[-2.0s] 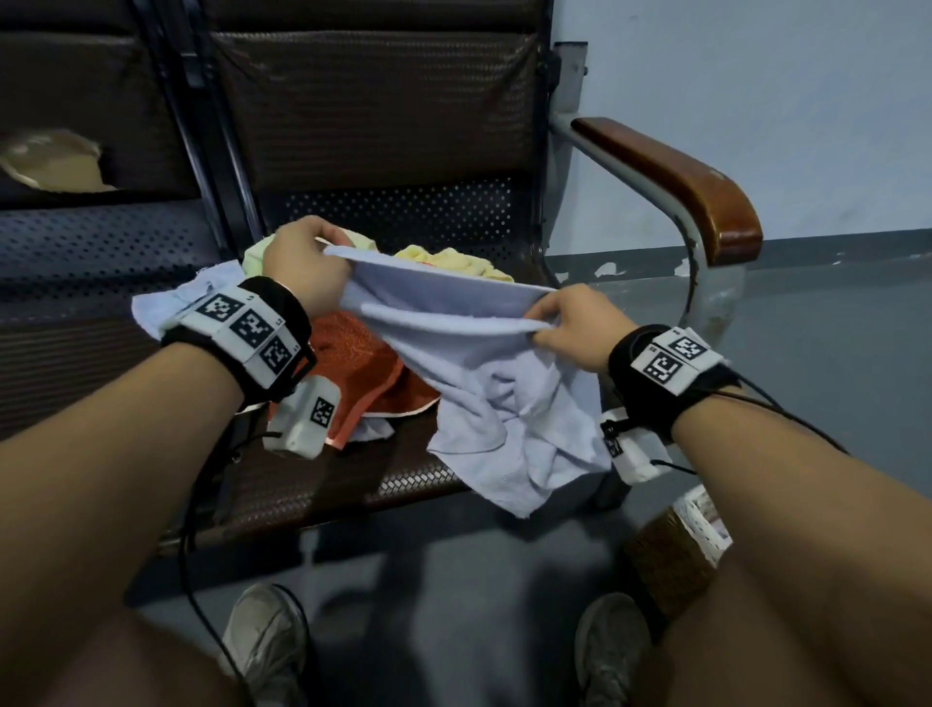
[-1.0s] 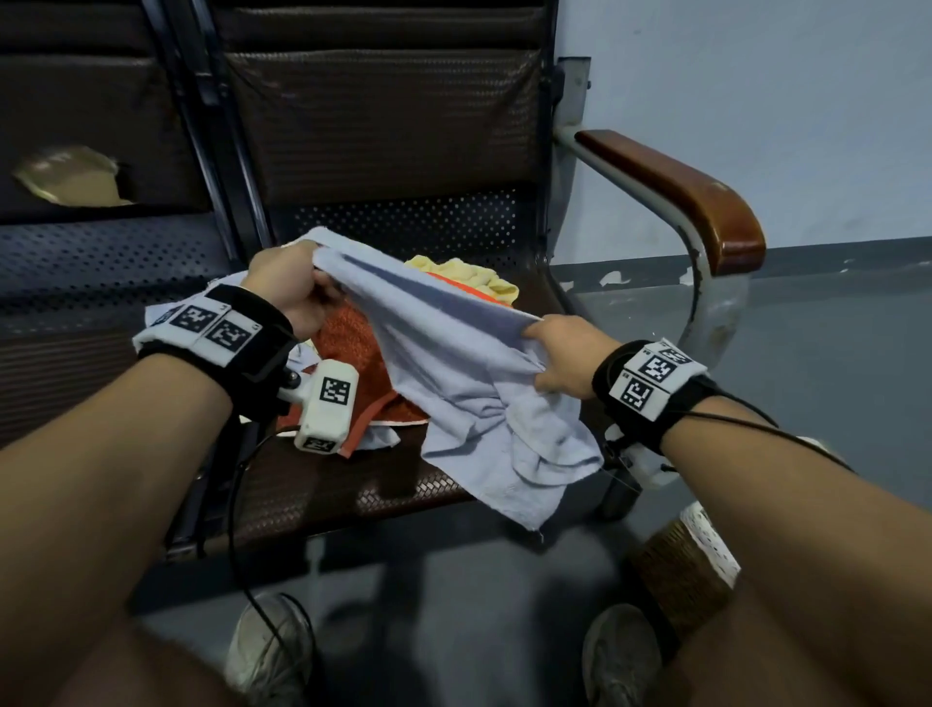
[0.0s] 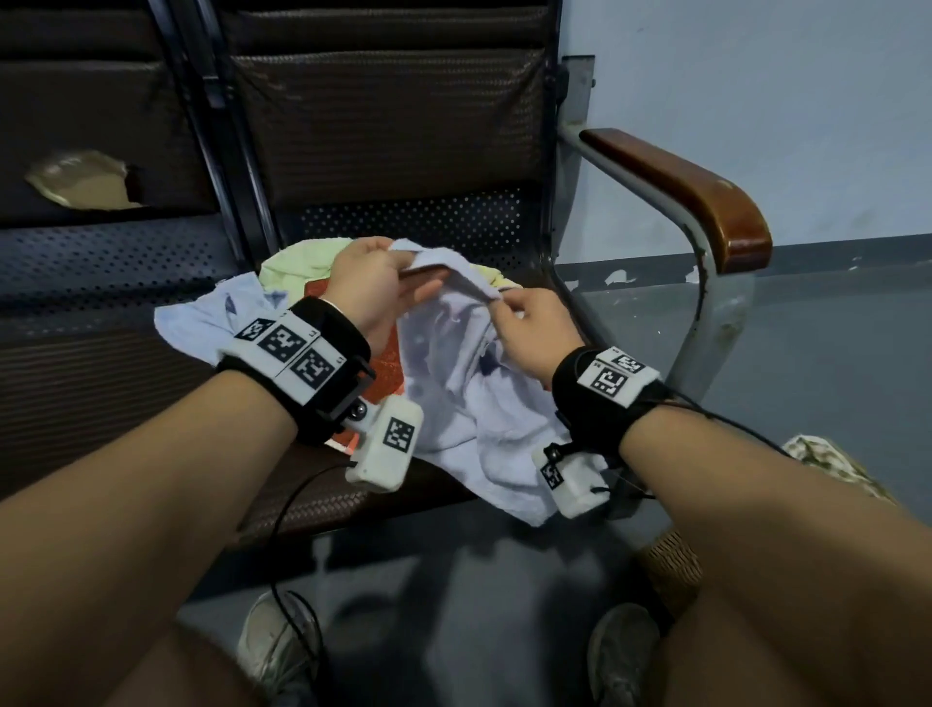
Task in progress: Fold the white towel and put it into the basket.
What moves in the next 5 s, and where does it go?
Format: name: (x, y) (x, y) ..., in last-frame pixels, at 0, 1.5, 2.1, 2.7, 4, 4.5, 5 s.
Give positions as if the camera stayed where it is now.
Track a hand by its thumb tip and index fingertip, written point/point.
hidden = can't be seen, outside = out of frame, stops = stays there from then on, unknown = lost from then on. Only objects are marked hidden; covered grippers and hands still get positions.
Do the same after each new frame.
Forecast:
white towel: (473, 379) (470, 361) (481, 371) (475, 302) (498, 276) (485, 271) (467, 320)
left hand: (413, 257)/(417, 247) (346, 265)/(336, 253) (362, 331)/(348, 303) (341, 165)/(309, 202) (445, 210)/(468, 196) (433, 128)/(440, 117) (411, 332)/(404, 318)
right hand: (493, 298)/(493, 330) (557, 304)/(562, 303) (574, 294)/(574, 317) (639, 188)/(630, 218) (539, 161)/(497, 160) (568, 131)/(558, 138) (524, 297)/(519, 312)

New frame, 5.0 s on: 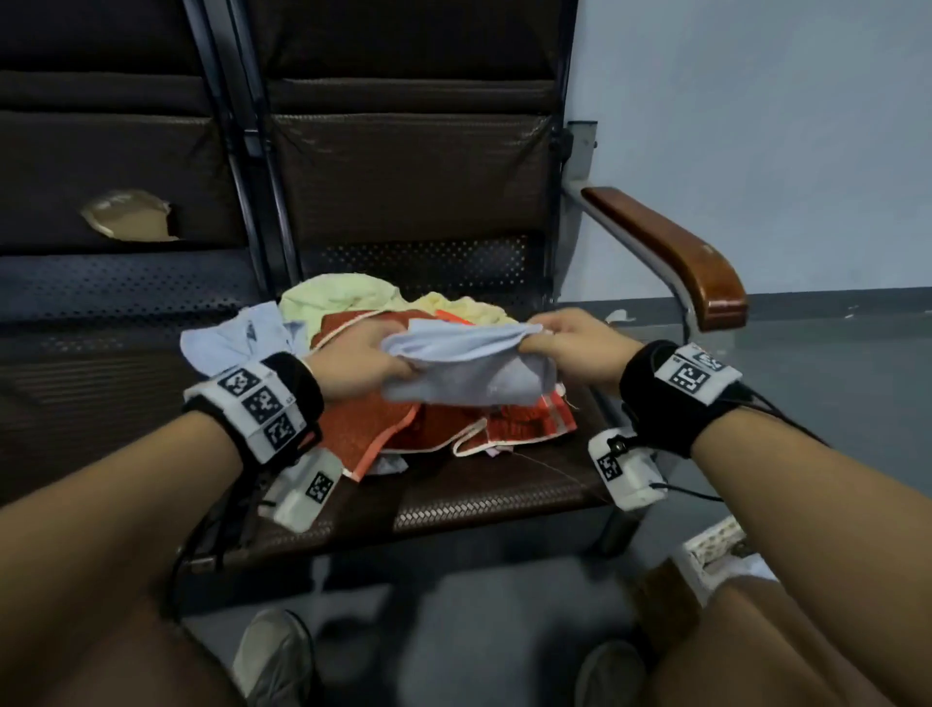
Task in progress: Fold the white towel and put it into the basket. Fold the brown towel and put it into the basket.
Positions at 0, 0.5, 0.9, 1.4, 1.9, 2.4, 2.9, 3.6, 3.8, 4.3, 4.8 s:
white towel: (469, 364) (466, 418) (464, 412) (461, 426) (458, 436) (444, 417) (672, 400) outside outside outside outside
left hand: (418, 374)/(412, 362) (423, 370)/(422, 376) (455, 452)/(448, 424) (406, 424)/(402, 441) (424, 429)/(410, 401) (431, 412)/(428, 396) (648, 374)/(634, 365) (891, 673)/(858, 664) outside/(855, 679) outside (862, 522)/(837, 520)
right hand: (521, 346)/(516, 359) (507, 367)/(508, 379) (482, 422)/(484, 397) (524, 409)/(531, 423) (504, 410)/(514, 390) (457, 447)/(460, 389) (648, 378)/(636, 357) (895, 691)/outside outside outside (845, 493)/(854, 511)

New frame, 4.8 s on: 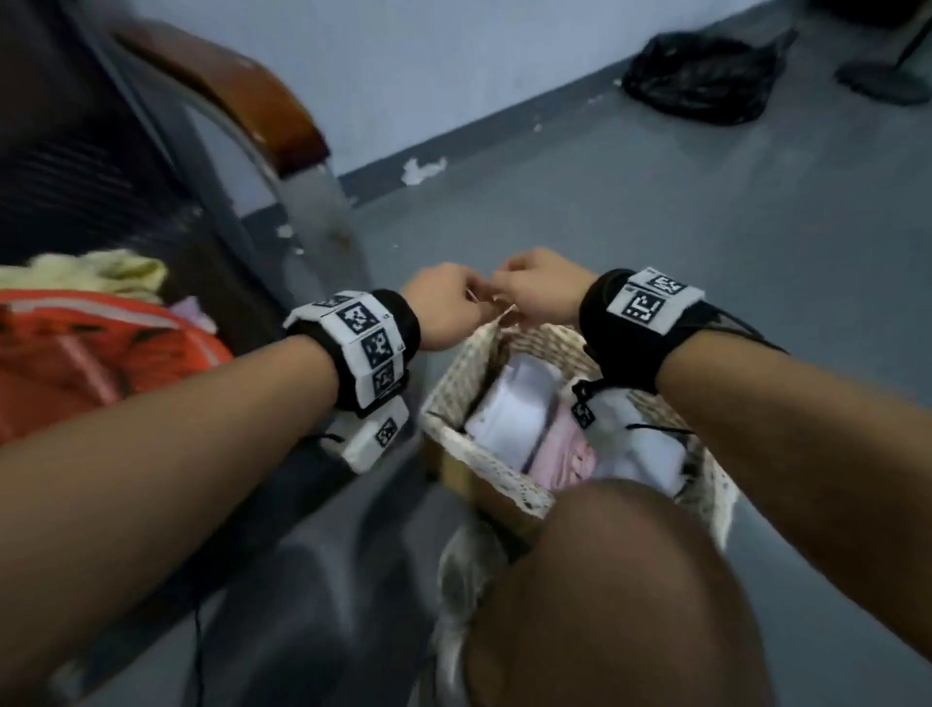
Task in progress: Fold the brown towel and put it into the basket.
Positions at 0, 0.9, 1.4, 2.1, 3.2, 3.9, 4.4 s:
reddish-brown towel with white trim: (87, 357) (59, 386) (111, 336) (88, 371) (93, 360) (101, 363) (68, 352)
left hand: (499, 310)/(486, 317) (25, 510)/(3, 458) outside outside outside outside outside
right hand: (480, 290)/(489, 303) (64, 416)/(80, 416) outside outside (93, 374)/(117, 368) (121, 332)/(129, 350) (37, 260)/(89, 290)

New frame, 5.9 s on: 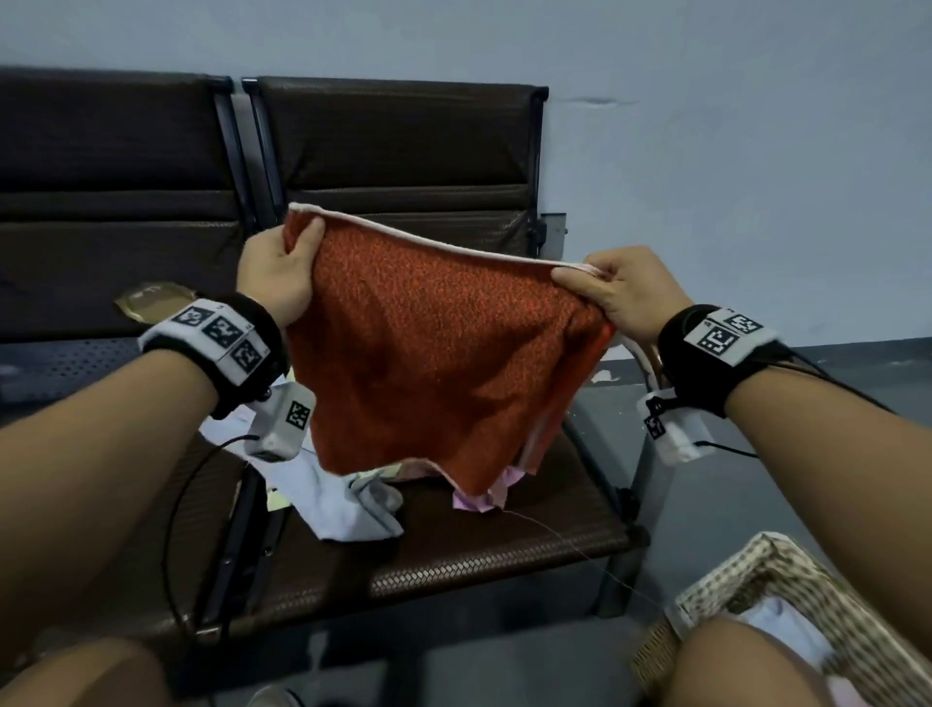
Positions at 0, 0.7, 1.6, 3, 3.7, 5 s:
reddish-brown towel with white trim: (437, 350) (471, 421) (485, 305) (474, 466) (468, 474) (693, 458)
left hand: (315, 221)/(312, 266) (491, 286)/(505, 293) (456, 243)/(458, 228) (453, 525)/(456, 470) (421, 450)/(413, 463) (683, 446)/(666, 427)
right hand: (554, 271)/(583, 306) (478, 247)/(475, 277) (529, 246)/(533, 248) (501, 452)/(515, 416) (502, 448)/(505, 451) (685, 423)/(672, 421)

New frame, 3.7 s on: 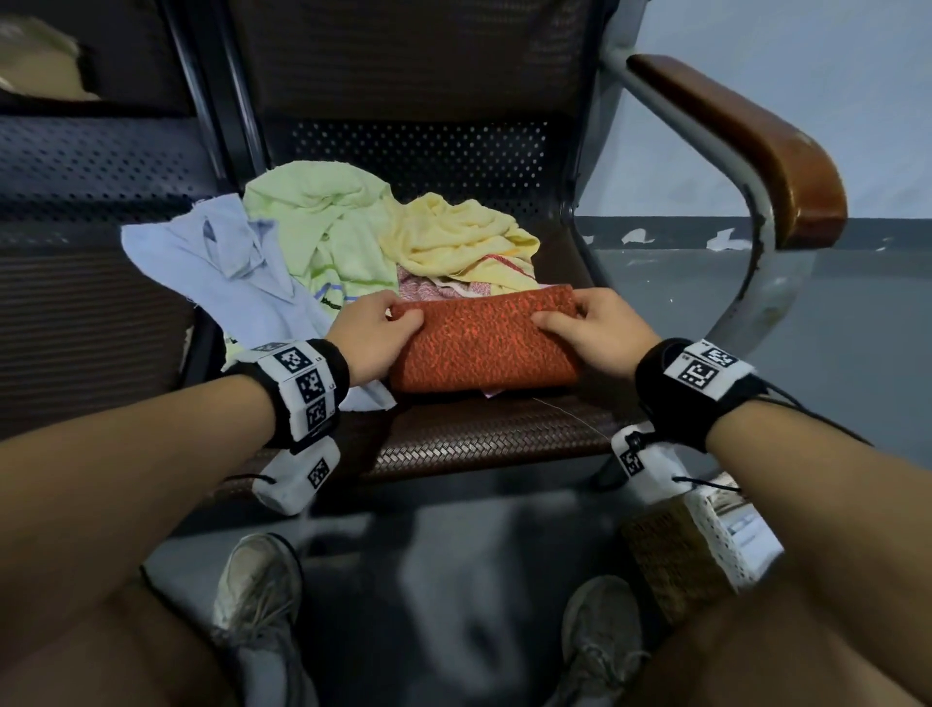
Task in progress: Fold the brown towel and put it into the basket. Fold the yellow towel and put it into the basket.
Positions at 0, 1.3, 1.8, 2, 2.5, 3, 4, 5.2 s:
reddish-brown towel with white trim: (484, 344) outside (841, 561) (808, 558) (833, 557) (831, 577) stops
yellow towel: (459, 241) (459, 241) (459, 241) (459, 241) (459, 241) (459, 241) (453, 236) (508, 281)
left hand: (422, 308)/(411, 324) (832, 333)/(787, 302) (821, 524)/(785, 515) (775, 520)/(772, 522) (825, 491)/(803, 489) (595, 313)/(591, 295) (410, 313)/(402, 265) (446, 273)/(442, 263)
right hand: (532, 314)/(533, 318) (844, 298)/(804, 294) (825, 523)/(814, 540) (788, 526)/(778, 548) (832, 493)/(821, 510) (596, 302)/(595, 318) (450, 258)/(460, 254) (592, 253)/(581, 224)

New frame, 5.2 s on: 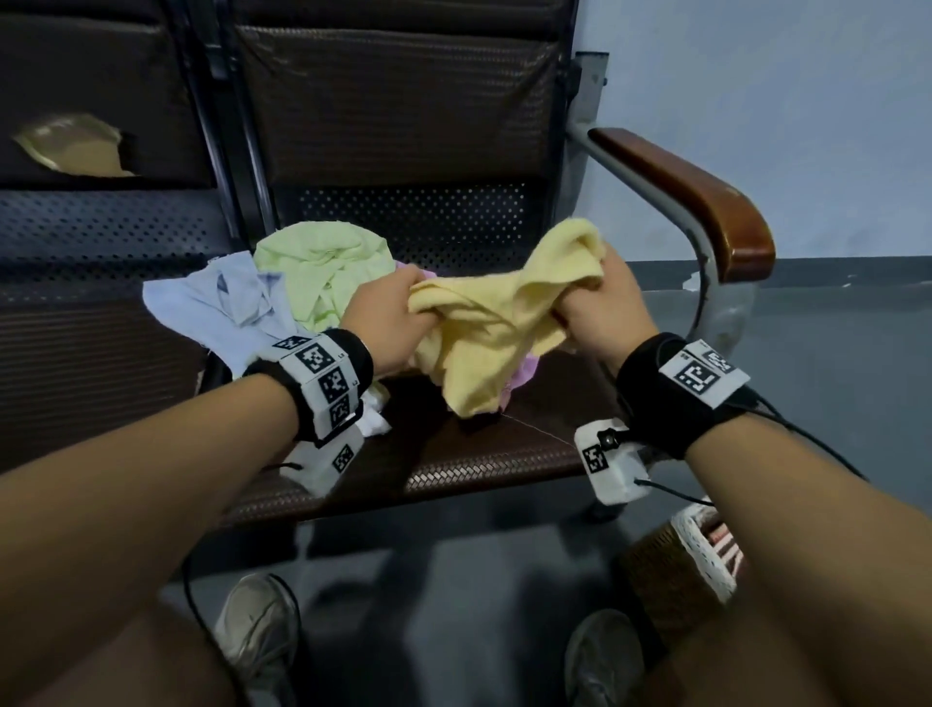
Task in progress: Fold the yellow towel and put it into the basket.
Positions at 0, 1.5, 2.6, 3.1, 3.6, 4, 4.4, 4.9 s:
yellow towel: (495, 321) (472, 380) (454, 343) (457, 305) (456, 274) (444, 256) (466, 273) (473, 318)
left hand: (435, 310)/(431, 301) (472, 308)/(473, 310) (365, 236)/(390, 241) (344, 203)/(346, 196) (309, 114)/(313, 120) (287, 42)/(293, 89) (273, 1)/(254, 70) (531, 129)/(548, 144)
right hand: (559, 289)/(549, 264) (507, 312)/(461, 288) (509, 370)/(535, 383) (569, 262)/(581, 300) (615, 164)/(610, 190) (678, 101)/(642, 137) (615, 61)/(611, 126) (512, 112)/(500, 149)

